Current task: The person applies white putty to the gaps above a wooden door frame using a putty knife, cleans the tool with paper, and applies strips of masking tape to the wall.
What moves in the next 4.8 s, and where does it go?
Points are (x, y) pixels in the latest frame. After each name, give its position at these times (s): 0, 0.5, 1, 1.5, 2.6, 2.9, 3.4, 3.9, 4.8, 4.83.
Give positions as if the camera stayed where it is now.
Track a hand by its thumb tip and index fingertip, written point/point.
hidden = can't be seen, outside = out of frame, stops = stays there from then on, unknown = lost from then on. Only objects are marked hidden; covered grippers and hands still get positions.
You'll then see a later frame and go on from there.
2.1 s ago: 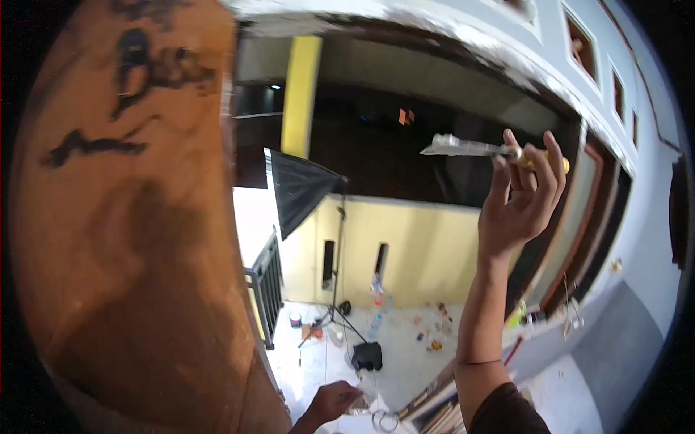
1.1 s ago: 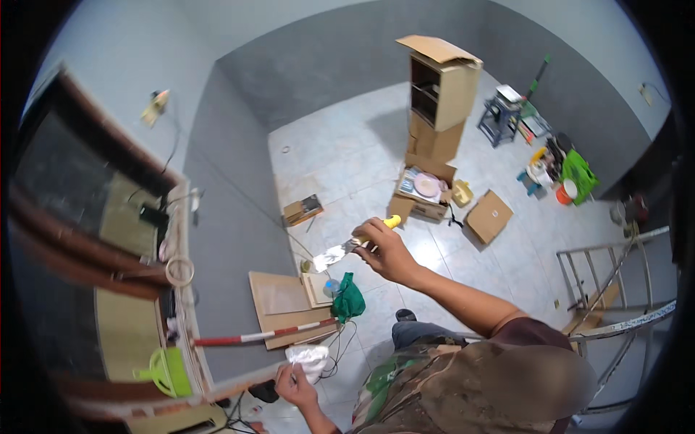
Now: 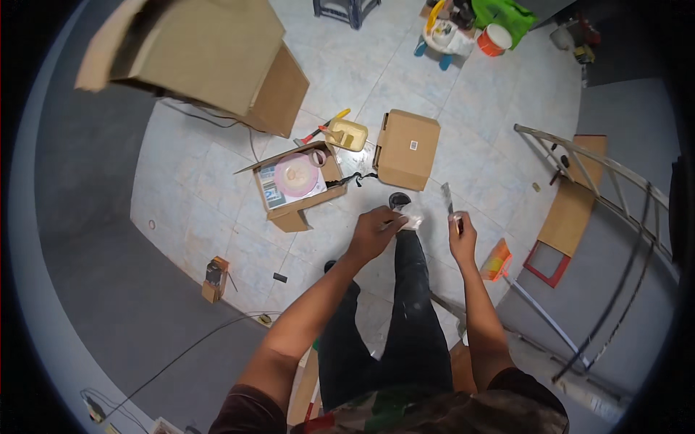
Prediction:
yellow-handled putty knife: (451, 206) (433, 147) (412, 138) (409, 137) hidden hidden hidden hidden hidden hidden
crumpled white paper: (410, 218) (395, 154) (392, 146) (390, 142) hidden hidden hidden hidden hidden hidden
left hand: (404, 221)/(401, 220) (393, 142)/(395, 147) (389, 142)/(381, 136) (384, 230)/(375, 226) (356, 426)/(354, 425) (381, 430)/(380, 428) outside outside outside outside
right hand: (452, 219)/(454, 219) (431, 156)/(437, 153) (407, 147)/(416, 144) (411, 166)/(417, 162) (265, 433)/(237, 424) outside outside outside unknown

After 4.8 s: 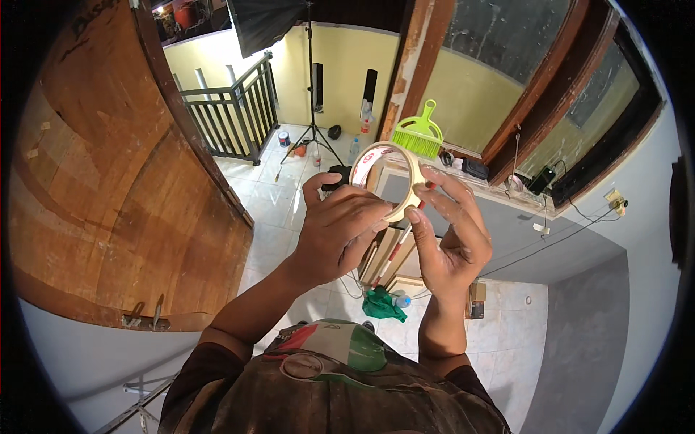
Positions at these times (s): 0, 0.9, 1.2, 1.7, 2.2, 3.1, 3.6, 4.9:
roll of masking tape: (384, 181) (309, 184) (351, 209) (338, 216) (207, 211) (149, 98) (230, 80) (430, 156)
strip of masking tape: hidden hidden hidden hidden (265, 236) (215, 79) hidden (422, 285)
left hand: (378, 224)/(389, 209) (301, 230)/(304, 209) (343, 255)/(346, 234) (344, 252)/(342, 233) (227, 246)/(218, 230) (174, 101)/(176, 95) (235, 85)/(241, 81) (414, 178)/(421, 172)
right hand: (410, 214)/(420, 193) (324, 203)/(329, 196) (379, 228)/(381, 228) (375, 229)/(399, 200) (285, 237)/(327, 248) (273, 56)/(296, 40) (244, 94)/(257, 70) (430, 282)/(425, 284)

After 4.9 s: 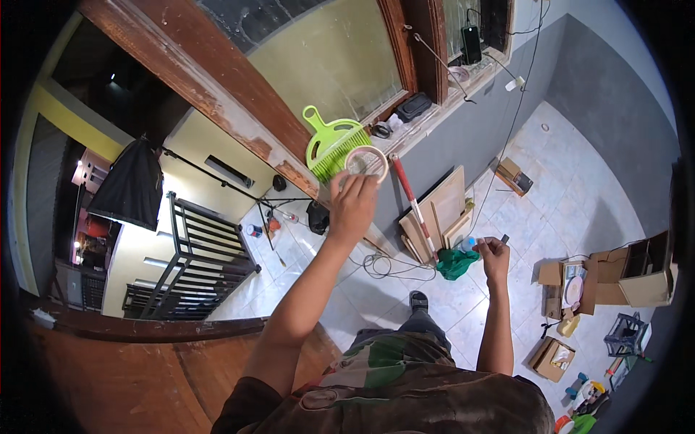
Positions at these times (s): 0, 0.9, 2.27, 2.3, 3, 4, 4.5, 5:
roll of masking tape: (366, 165) (360, 146) (133, 381) (133, 381) hidden hidden hidden hidden
strip of masking tape: (476, 248) (449, 235) (81, 305) (67, 309) hidden hidden hidden hidden
left hand: (375, 191)/(375, 180) (371, 175)/(374, 162) (84, 322)/(79, 317) (67, 324)/(61, 318) unknown
right hand: (480, 239)/(477, 244) (453, 229)/(452, 233) (102, 297)/(101, 300) (82, 293)/(82, 297) unknown

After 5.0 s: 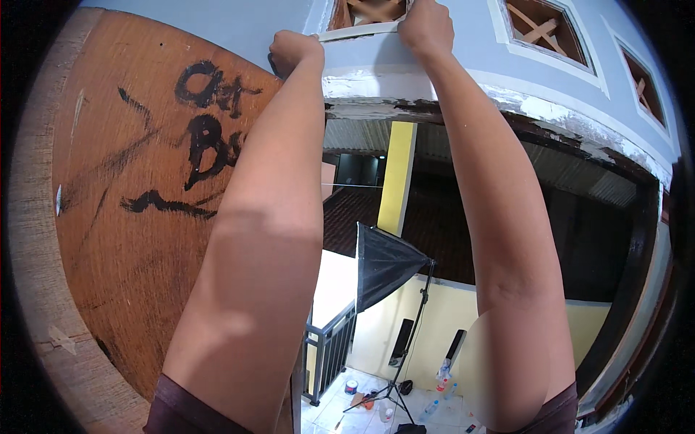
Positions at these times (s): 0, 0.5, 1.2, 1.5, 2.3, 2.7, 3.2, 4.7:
left hand: (312, 38)/(301, 43) (313, 39)/(301, 44) (313, 38)/(300, 44) (311, 40)/(300, 44) (312, 38)/(299, 42) (317, 36)/(315, 25) (344, 56)/(341, 36) (333, 48)/(321, 34)
right hand: (413, 12)/(412, 12) (416, 16)/(417, 13) (416, 15)/(417, 12) (417, 12)/(424, 9) (414, 14)/(416, 11) (410, 23)/(409, 10) (363, 53)/(375, 28) (400, 43)/(408, 19)

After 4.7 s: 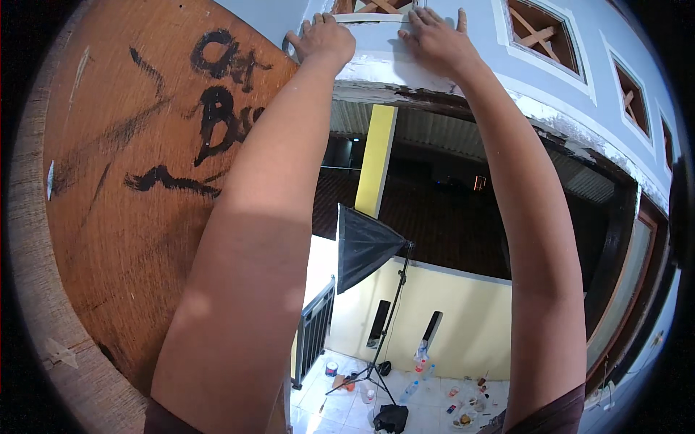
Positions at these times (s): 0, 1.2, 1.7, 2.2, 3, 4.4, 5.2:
strip of masking tape: (374, 17) (373, 16) (367, 18) (360, 50) (373, 23) (357, 19) (350, 20)
left hand: (335, 31)/(322, 16) (328, 6)/(327, 10) (306, 8)/(305, 2) outside (374, 7)/(375, 16) (318, 19)/(295, 27) (326, 21)/(297, 29)
right hand: (404, 33)/(413, 11) (418, 13)/(412, 12) (421, 6)/(415, 4) (421, 3)/(426, 2) (437, 1)/(444, 0) (410, 13)/(415, 9) (413, 9)/(413, 8)

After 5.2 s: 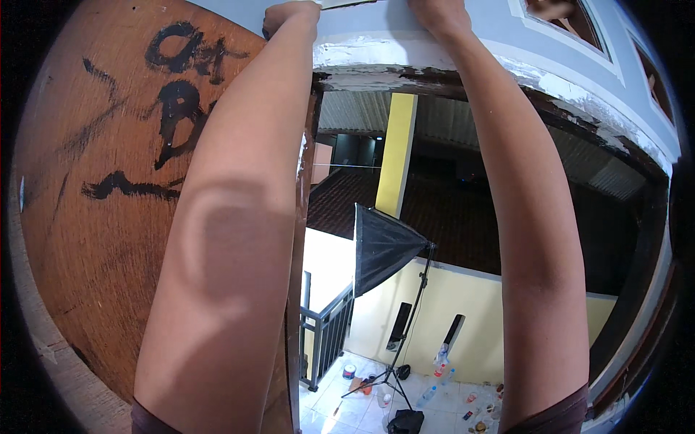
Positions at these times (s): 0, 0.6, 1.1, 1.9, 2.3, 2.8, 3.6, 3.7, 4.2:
strip of masking tape: (349, 3) (355, 2) outside (351, 1) (356, 2) outside outside outside outside
right hand: outside outside outside outside outside (367, 16)/outside (394, 16)/outside (400, 16)/outside (405, 12)/outside

